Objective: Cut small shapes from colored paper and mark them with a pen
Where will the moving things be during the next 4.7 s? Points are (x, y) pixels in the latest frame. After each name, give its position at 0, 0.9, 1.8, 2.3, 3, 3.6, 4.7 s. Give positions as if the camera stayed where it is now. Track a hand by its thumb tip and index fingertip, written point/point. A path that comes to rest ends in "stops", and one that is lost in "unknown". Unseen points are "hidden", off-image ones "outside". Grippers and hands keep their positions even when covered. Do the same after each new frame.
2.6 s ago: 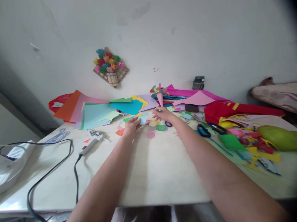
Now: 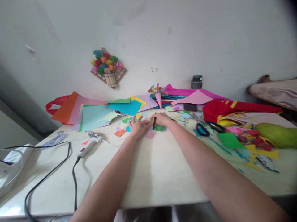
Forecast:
black pen: (154, 123) (156, 121) (156, 125) (156, 127) (156, 127) (156, 126) (157, 128)
pink paper cutout: (150, 135) (150, 135) (150, 135) (148, 125) (145, 122) (145, 122) (144, 127)
yellow paper circle: hidden (145, 123) (141, 123) (142, 124) hidden hidden (144, 130)
left hand: (149, 125)/(149, 122) (142, 124)/(142, 126) (140, 125)/(139, 125) (143, 125)/(140, 125) (143, 123)/(143, 124) (144, 122)/(143, 124) (140, 124)/(141, 127)
right hand: (152, 123)/(151, 120) (159, 114)/(155, 114) (152, 137)/(151, 135) (147, 126)/(149, 124) (145, 123)/(148, 120) (144, 118)/(149, 120) (143, 125)/(148, 125)

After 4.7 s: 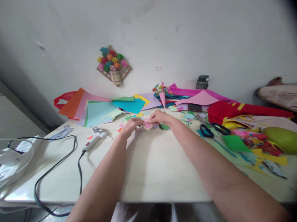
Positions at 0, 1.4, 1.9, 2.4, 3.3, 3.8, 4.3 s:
black pen: (161, 127) (160, 127) hidden hidden (158, 123) (160, 125) (155, 105)
pink paper cutout: (148, 125) (148, 129) stops
left hand: (144, 122)/(144, 125) (147, 129)/(145, 130) (147, 132)/(143, 132) (147, 131)/(144, 126) (150, 131)/(143, 126) (149, 131)/(146, 130) (149, 131)/(147, 128)
right hand: (147, 123)/(152, 123) (148, 127)/(151, 127) (148, 129)/(150, 129) (149, 129)/(149, 130) (155, 118)/(155, 118) (157, 123)/(156, 123) (152, 108)/(154, 108)

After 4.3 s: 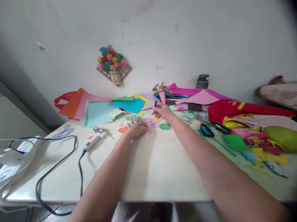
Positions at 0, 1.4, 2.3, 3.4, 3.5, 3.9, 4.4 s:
black pen: (155, 105) (157, 125) (157, 124) (155, 126) (155, 126) (161, 120) (157, 118)
left hand: (149, 130)/(147, 128) (150, 130)/(143, 120) (150, 130)/(143, 121) (156, 140)/(153, 131) (157, 141)/(154, 131) (157, 139)/(152, 132) (155, 138)/(150, 132)
right hand: (152, 108)/(154, 108) (150, 123)/(149, 122) (151, 123)/(149, 123) (149, 126)/(147, 125) (150, 125)/(148, 125) (153, 117)/(151, 121) (150, 120)/(150, 123)

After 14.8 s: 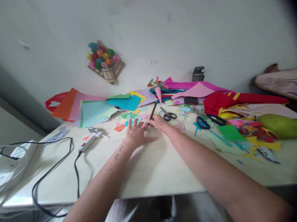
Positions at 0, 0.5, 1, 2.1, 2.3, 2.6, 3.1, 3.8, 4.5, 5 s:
left hand: (156, 139)/(148, 129) (156, 138)/(148, 129) (156, 138)/(149, 128) (156, 138)/(148, 129) (156, 138)/(148, 129) (156, 138)/(148, 129) (156, 138)/(150, 128) (148, 134)/(147, 127) (143, 136)/(145, 127) (141, 136)/(143, 120)

